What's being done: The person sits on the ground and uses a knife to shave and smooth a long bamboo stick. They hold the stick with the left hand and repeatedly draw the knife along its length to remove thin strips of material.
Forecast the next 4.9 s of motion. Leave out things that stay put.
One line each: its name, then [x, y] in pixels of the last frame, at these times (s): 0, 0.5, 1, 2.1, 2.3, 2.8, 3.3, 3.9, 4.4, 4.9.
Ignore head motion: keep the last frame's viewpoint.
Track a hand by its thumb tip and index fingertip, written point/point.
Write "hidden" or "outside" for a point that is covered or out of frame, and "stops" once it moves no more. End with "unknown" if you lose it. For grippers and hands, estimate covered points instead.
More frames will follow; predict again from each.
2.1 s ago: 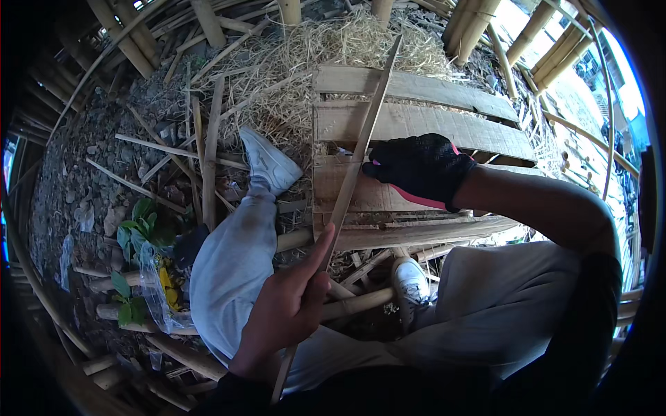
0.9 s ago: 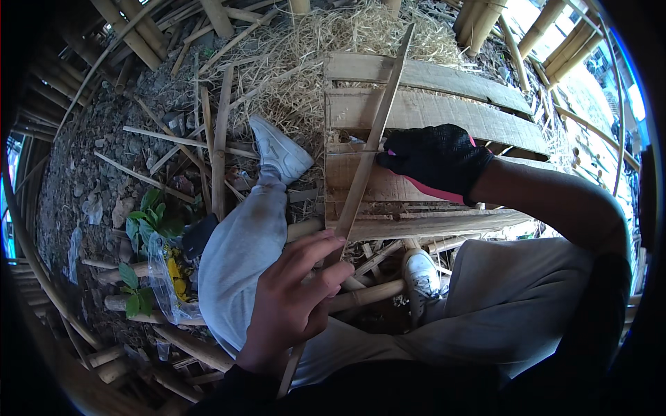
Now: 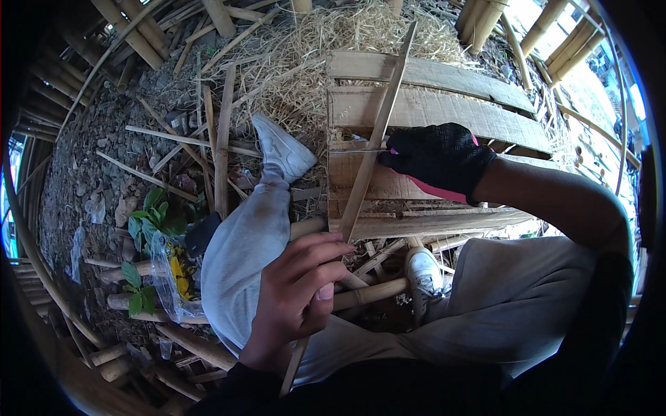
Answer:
long bamboo strip: [355, 205] [354, 205] [353, 204] [365, 188] [366, 187] [367, 199] [372, 196] [372, 192] [376, 191] [384, 194]
knife: [379, 150] [379, 151] [376, 151] [354, 209] [356, 210] [362, 184] [391, 125] [393, 113] [382, 144] [426, 86]
left hand: [332, 276]/[340, 271] [331, 273]/[338, 271] [320, 254]/[328, 246] [338, 237]/[344, 266] [337, 238]/[342, 267] [341, 244]/[343, 272] [341, 243]/[343, 272] [338, 241]/[343, 273] [342, 241]/[346, 275] [349, 242]/[356, 277]
right hand: [389, 162]/[391, 151] [394, 164]/[391, 153] [398, 165]/[391, 157] [361, 231]/[381, 215] [366, 224]/[376, 206] [378, 185]/[391, 181] [397, 120]/[424, 139] [398, 111]/[425, 134] [399, 146]/[420, 146] [440, 98]/[450, 97]

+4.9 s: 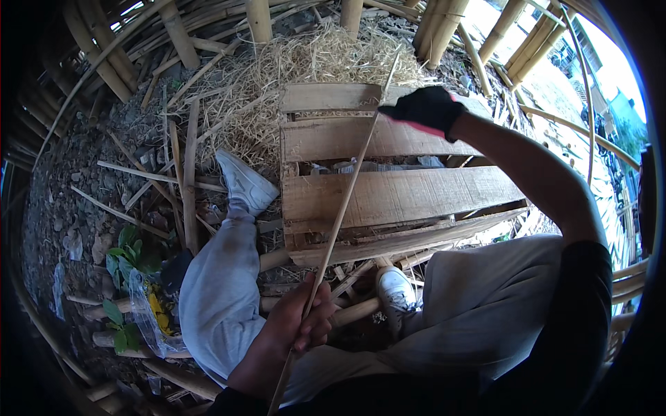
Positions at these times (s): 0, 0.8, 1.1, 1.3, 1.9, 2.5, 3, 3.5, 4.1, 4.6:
long bamboo strip: [337, 224] [343, 223] [345, 221] [343, 224] [308, 215] [325, 223] [325, 224] [325, 222] [328, 220] [300, 219]
knife: [377, 111] [386, 101] [388, 97] [398, 83] [320, 209] [320, 181] [323, 210] [351, 132] [337, 145] [322, 182]
left hand: [308, 272]/[318, 304] [311, 273]/[321, 304] [311, 273]/[321, 306] [309, 275]/[318, 309] [288, 269]/[288, 292] [308, 279]/[302, 299] [308, 280]/[303, 304] [307, 280]/[302, 303] [307, 278]/[304, 305] [278, 266]/[290, 295]
right hand: [390, 121]/[402, 119] [387, 94]/[410, 113] [391, 90]/[417, 107] [403, 80]/[427, 97] [338, 222]/[352, 208] [333, 194]/[350, 191] [342, 210]/[358, 202] [359, 136]/[377, 142] [347, 147]/[370, 151] [346, 204]/[359, 185]

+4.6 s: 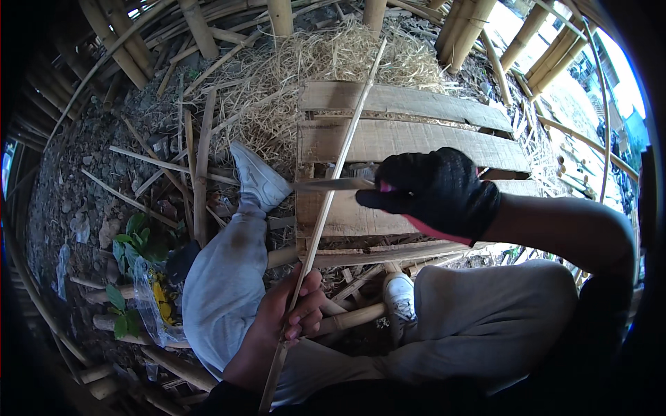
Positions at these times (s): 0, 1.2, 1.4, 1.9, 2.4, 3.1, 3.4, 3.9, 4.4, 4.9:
long bamboo strip: [322, 218] [342, 218] [341, 221] [349, 225] [353, 223] [356, 224] [360, 223] [364, 223] [357, 224] [357, 222]
knife: [349, 184] [372, 144] [354, 175] [355, 156] [351, 168] [364, 154] [380, 132] [384, 137] [368, 161] [375, 140]
left hand: [294, 264]/[303, 295] [312, 265]/[322, 292] [312, 266]/[321, 295] [315, 268]/[326, 301] [318, 269]/[327, 302] [320, 273]/[332, 305] [323, 272]/[332, 306] [321, 276]/[332, 307] [315, 276]/[328, 310] [317, 278]/[325, 309]
right hand: [372, 210]/[386, 191] [387, 151]/[399, 179] [368, 172]/[396, 201] [369, 147]/[405, 178] [365, 169]/[403, 193] [374, 149]/[408, 186] [386, 132]/[419, 167] [394, 133]/[424, 171] [372, 156]/[412, 188] [384, 133]/[413, 171]

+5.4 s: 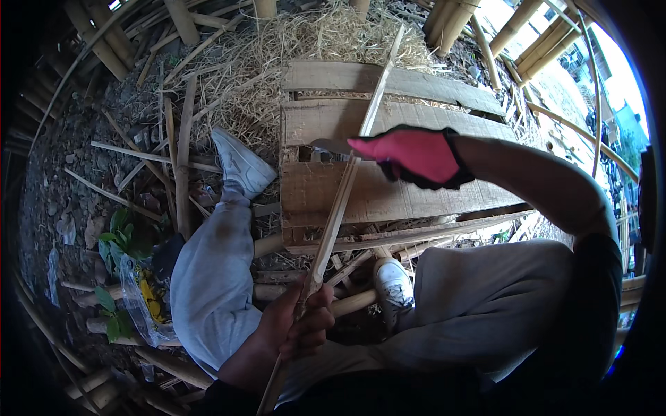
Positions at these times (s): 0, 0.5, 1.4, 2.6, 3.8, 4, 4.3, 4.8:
long bamboo strip: [337, 211] [334, 210] [329, 205] [328, 204] [328, 190] [323, 190] [338, 193] [332, 193]
knife: [343, 148] [336, 150] [339, 145] [344, 148] [379, 65] [344, 98] [360, 73] [361, 101]
left hand: [299, 275]/[307, 305] [298, 274]/[306, 304] [295, 264]/[307, 294] [297, 265]/[308, 299] [291, 257]/[305, 296] [288, 259]/[303, 299] [294, 260]/[315, 299] [294, 263]/[315, 299]
right hand: [359, 129]/[396, 169] [347, 144]/[386, 181] [358, 157]/[374, 151] [364, 129]/[387, 154] [389, 74]/[399, 113] [366, 113]/[393, 144] [381, 88]/[399, 129] [416, 75]/[404, 112]

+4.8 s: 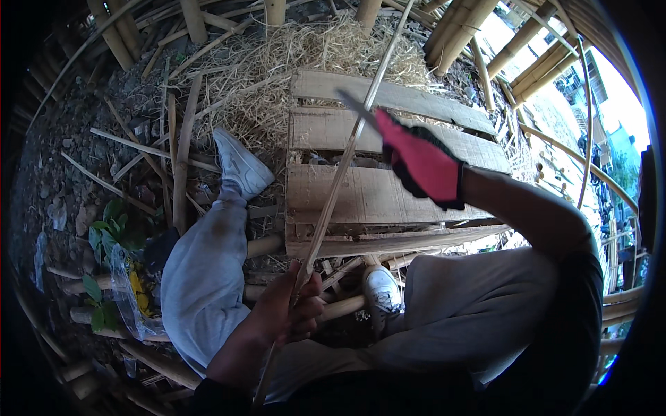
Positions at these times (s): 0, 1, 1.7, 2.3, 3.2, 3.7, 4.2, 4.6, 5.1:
long bamboo strip: [332, 196] [333, 196] [323, 200] [319, 213] [324, 208] [323, 208] [323, 207] [322, 210] [340, 207]
knife: [364, 113] [341, 149] [321, 143] [331, 150] [349, 127] [349, 126] [342, 129] [341, 132] [356, 128]
left hand: [292, 260]/[312, 296] [293, 264]/[314, 301] [286, 255]/[302, 290] [222, 195]/[211, 192] [235, 190]/[231, 179] [234, 190]/[227, 179] [218, 194]/[208, 187] [278, 227]/[280, 257] [309, 253]/[341, 269]
right hand: [416, 93]/[402, 126] [365, 138]/[367, 170] [349, 152]/[364, 174] [355, 162]/[362, 169] [359, 146]/[366, 171] [358, 146]/[366, 170] [354, 147]/[360, 166] [354, 151]/[362, 171] [368, 145]/[372, 155]

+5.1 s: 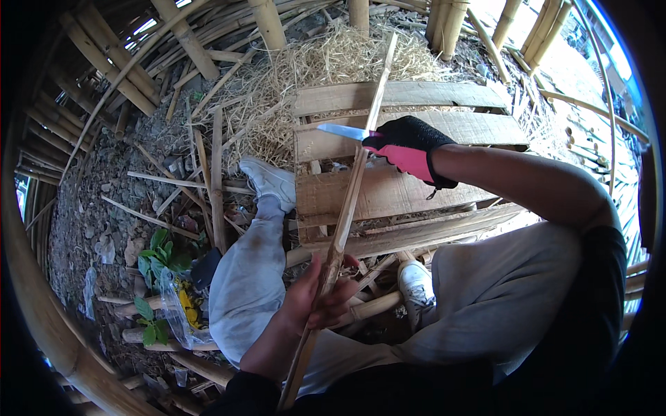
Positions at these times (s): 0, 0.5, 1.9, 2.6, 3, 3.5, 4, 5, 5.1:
knife: [354, 133] [365, 128] [353, 133] [348, 172] [350, 170] [346, 175] [349, 171] [345, 159] [346, 175]
left hand: [322, 253]/[354, 265] [315, 269]/[331, 293] [313, 266]/[327, 293] [313, 265]/[328, 290] stops
right hand: [366, 147]/[375, 155] [365, 143]/[386, 166] [373, 142]/[389, 160] [380, 176]/[391, 186] [377, 158]/[393, 177] [377, 173]/[389, 186] [374, 183]/[378, 165] [371, 162]/[377, 177] [377, 175]/[383, 190]

